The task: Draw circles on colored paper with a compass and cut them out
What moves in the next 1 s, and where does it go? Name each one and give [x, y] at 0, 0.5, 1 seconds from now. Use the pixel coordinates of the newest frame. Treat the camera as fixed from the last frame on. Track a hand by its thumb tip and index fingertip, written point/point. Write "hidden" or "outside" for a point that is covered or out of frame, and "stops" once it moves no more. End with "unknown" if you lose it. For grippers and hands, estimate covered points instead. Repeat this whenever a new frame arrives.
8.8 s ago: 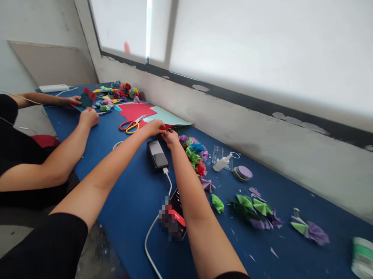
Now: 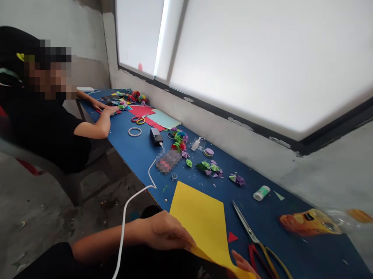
left hand: [186, 244]/[195, 242] [187, 217]/[188, 197] [186, 218]/[187, 205]

